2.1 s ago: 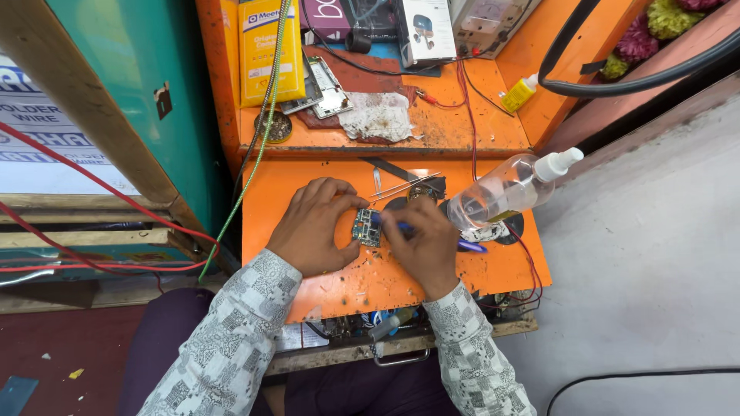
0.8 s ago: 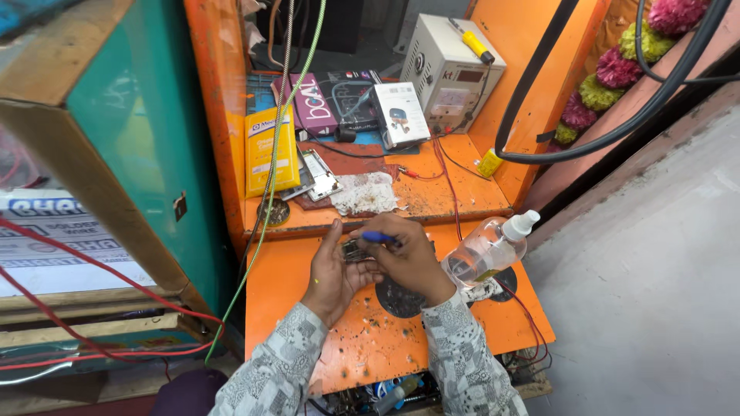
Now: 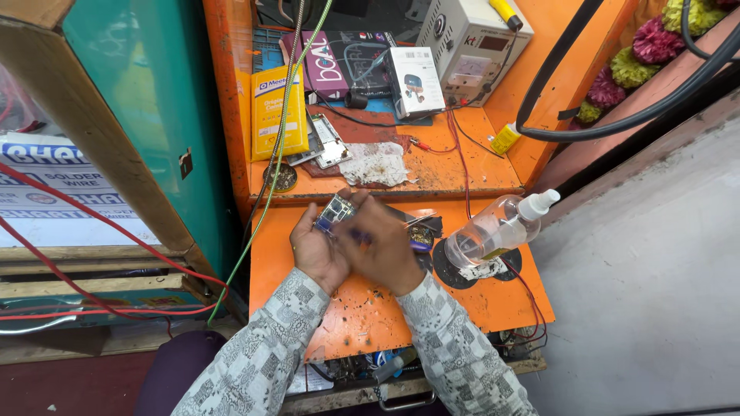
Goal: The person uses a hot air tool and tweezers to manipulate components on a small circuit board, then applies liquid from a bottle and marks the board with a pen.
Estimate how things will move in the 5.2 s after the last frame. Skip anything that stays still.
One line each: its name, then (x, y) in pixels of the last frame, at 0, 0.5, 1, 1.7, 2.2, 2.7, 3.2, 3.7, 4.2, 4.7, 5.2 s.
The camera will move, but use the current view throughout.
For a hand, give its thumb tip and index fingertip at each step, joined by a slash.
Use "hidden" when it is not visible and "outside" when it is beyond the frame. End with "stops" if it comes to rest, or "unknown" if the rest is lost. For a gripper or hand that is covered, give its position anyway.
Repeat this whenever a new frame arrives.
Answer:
blue toothbrush: (371, 238) (367, 241) (370, 242) (379, 233) (379, 233) (379, 231) (384, 225) (383, 227) (382, 227) (374, 233) (371, 237)
left hand: (312, 204)/(347, 190) (284, 205)/(348, 196) (318, 202)/(341, 193) (260, 201)/(347, 179) (255, 201)/(344, 173) (254, 201)/(341, 173) (258, 202)/(337, 178) (261, 201)/(340, 180) (254, 202)/(339, 176) stops
right hand: (341, 223)/(345, 214) (341, 222)/(345, 217) (342, 225)/(348, 220) (344, 225)/(349, 217) (343, 226)/(347, 218) (342, 226)/(347, 221) (342, 224)/(346, 218) (339, 227)/(344, 218) (338, 229)/(339, 216) (334, 231)/(337, 223) (332, 235)/(334, 226)

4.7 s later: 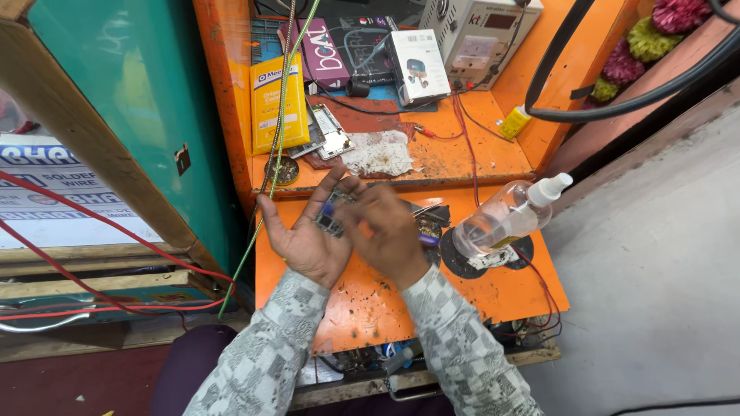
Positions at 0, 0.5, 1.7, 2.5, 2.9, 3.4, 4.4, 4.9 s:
small green circuit board: (334, 213) (335, 211) (339, 218) (340, 220) (341, 217) (353, 239) (360, 233) (363, 236)
blue toothbrush: (379, 224) (376, 229) (390, 221) (389, 221) (380, 233) (393, 229) (599, 241) (588, 221)
left hand: (256, 198)/(341, 171) (257, 199)/(341, 172) (262, 198)/(343, 174) (262, 198)/(345, 173) (272, 195)/(357, 175) (305, 183)/(383, 205) (313, 182)/(382, 198) (318, 186)/(385, 201)
right hand: (338, 224)/(340, 216) (337, 228)/(338, 218) (346, 217)/(349, 209) (343, 222)/(346, 212) (350, 227)/(352, 217) (355, 230)/(376, 226) (558, 211)/(581, 200) (544, 185)/(553, 178)

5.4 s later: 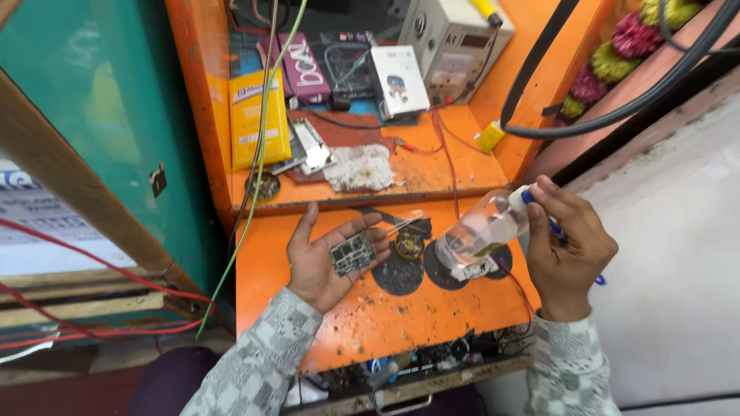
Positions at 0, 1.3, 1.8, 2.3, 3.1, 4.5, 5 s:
small green circuit board: (353, 254) (338, 242) (340, 244) (341, 243) (339, 243) (341, 239) (347, 251)
blue toothbrush: (562, 236) (375, 254) (376, 255) (380, 253) (380, 255) (372, 261) (392, 248)
left hand: (308, 203)/(373, 218) (278, 210)/(349, 202) (279, 211)/(354, 204) (277, 213)/(354, 205) (273, 213)/(354, 204) (276, 212)/(356, 206) (290, 204)/(371, 210)
right hand: (536, 200)/(541, 191) (349, 245)/(353, 240) (348, 240)/(356, 237) (347, 241)/(357, 241) (349, 244)/(354, 240) (342, 252)/(350, 248) (354, 242)/(365, 241)

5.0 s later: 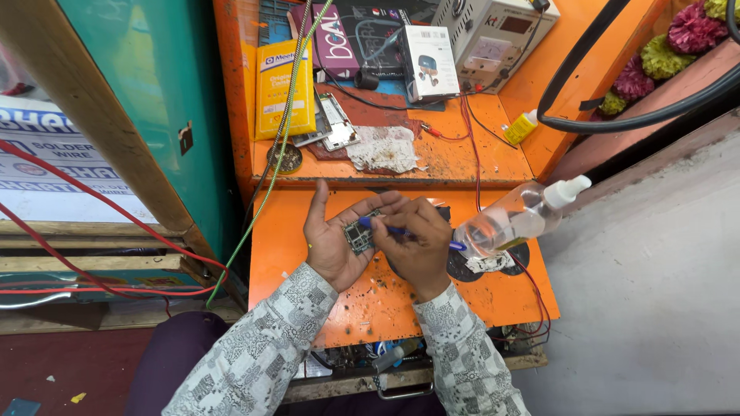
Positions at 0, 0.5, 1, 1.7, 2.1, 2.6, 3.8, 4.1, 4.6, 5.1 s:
small green circuit board: (363, 232) (350, 230) (344, 232) (359, 237) (357, 242) (353, 241) (356, 245) (354, 243) (358, 244) (364, 242)
blue toothbrush: (409, 233) (402, 226) (381, 197) (402, 198) (388, 211) (390, 211) (392, 210) (390, 213) (395, 214) (409, 199)
left hand: (310, 179)/(391, 193) (313, 171)/(385, 207) (298, 172)/(368, 189) (308, 176)/(379, 194) (314, 179)/(381, 196) (317, 178)/(384, 198) (320, 182)/(384, 200) (318, 181)/(380, 199) (320, 180)/(384, 198) (319, 178)/(386, 196)
right hand: (371, 224)/(382, 224) (358, 239)/(362, 229) (350, 224)/(355, 216) (360, 232)/(368, 223) (363, 248)/(373, 233) (362, 252)/(371, 237) (365, 249)/(373, 233) (366, 249)/(373, 235) (360, 246)/(371, 230) (362, 234)/(373, 221)

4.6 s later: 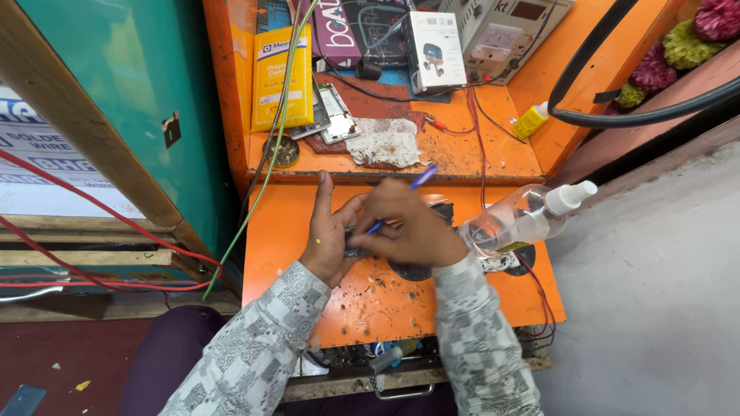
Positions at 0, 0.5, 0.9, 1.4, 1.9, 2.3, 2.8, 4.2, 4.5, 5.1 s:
blue toothbrush: (394, 211) (409, 196) (400, 197) (392, 209) (392, 209) (397, 204) (410, 202) (400, 207) (393, 212) (394, 208)
right hand: (358, 245)/(369, 227) (360, 232)/(371, 219) (367, 227)/(378, 216) (362, 250)/(369, 234) (362, 249)/(371, 233) (366, 244)/(374, 228) (366, 240)/(374, 227) (366, 249)/(372, 233) (365, 252)/(374, 234) (366, 243)/(374, 228)

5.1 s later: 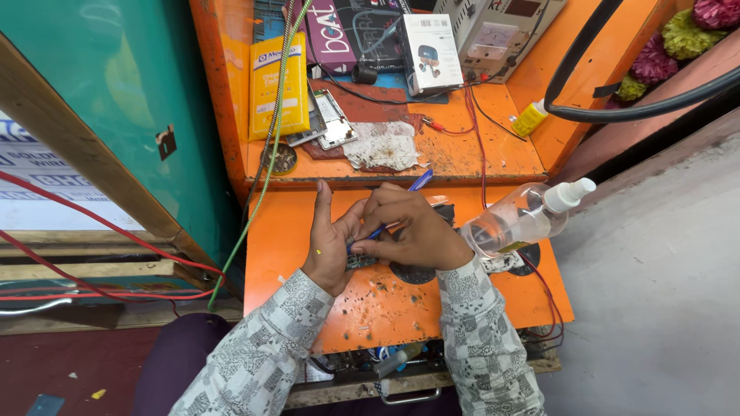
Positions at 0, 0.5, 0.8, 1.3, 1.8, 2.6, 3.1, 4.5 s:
small green circuit board: (360, 253) (357, 247) (359, 249) (356, 244) (360, 242) (361, 237) (358, 239) (355, 245)
blue toothbrush: (392, 213) (398, 213) (400, 210) (395, 204) (415, 193) (659, 246) (660, 234) (417, 220)
left hand: (315, 185)/(389, 199) (310, 183)/(383, 197) (310, 184)/(384, 199) (302, 181)/(377, 193) (298, 179)/(385, 191) (303, 177)/(383, 189) (302, 178)/(380, 190) (315, 178)/(388, 196)
right hand: (365, 248)/(373, 233) (363, 252)/(370, 237) (363, 250)/(371, 235) (358, 239)/(367, 224) (380, 213)/(388, 185) (561, 200)/(581, 185) (559, 191)/(572, 183) (370, 256)/(381, 243)

